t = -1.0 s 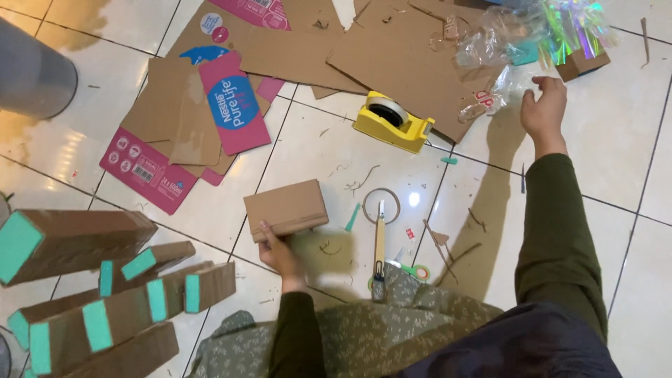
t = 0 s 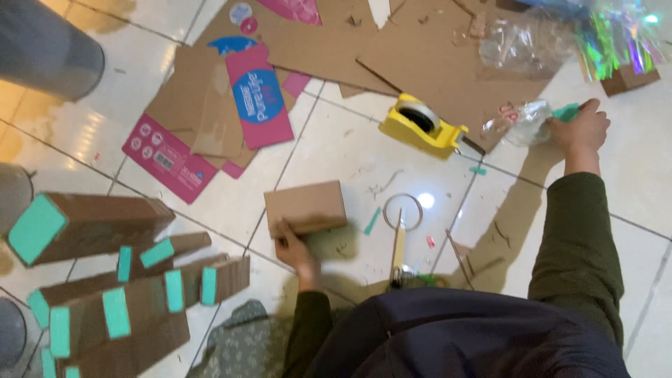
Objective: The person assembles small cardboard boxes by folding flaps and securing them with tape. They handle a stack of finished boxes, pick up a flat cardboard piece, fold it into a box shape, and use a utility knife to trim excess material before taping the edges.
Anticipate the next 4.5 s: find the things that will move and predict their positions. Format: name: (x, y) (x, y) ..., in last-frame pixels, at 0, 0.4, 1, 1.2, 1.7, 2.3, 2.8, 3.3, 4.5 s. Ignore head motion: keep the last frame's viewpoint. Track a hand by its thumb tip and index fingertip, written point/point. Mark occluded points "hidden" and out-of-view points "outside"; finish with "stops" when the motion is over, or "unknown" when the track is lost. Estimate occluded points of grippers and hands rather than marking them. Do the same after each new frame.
small cardboard box with teal foam insert: (306, 208) (320, 217) (329, 331) (333, 320) (342, 328) (352, 335) (353, 344) (353, 344) (342, 311)
teal foam square: (566, 112) (548, 184) (366, 359) (369, 357) (385, 348) (378, 367) (375, 366) (375, 370) (361, 300)
cream utility knife: (398, 250) (398, 250) (398, 250) (398, 250) (398, 250) (398, 250) (398, 250) (398, 250) (419, 207)
left hand: (279, 220)/(284, 220) (304, 230)/(287, 220) (345, 352)/(323, 332) (347, 343)/(328, 323) (344, 346)/(325, 322) (346, 352)/(337, 329) (348, 362)/(336, 334) (348, 362)/(337, 334) (344, 332)/(328, 295)
right hand: (548, 118)/(582, 108) (538, 178)/(548, 177) (377, 341)/(383, 320) (378, 337)/(383, 317) (392, 340)/(390, 313) (381, 355)/(380, 322) (378, 356)/(378, 323) (379, 359)/(378, 326) (435, 225)/(434, 223)

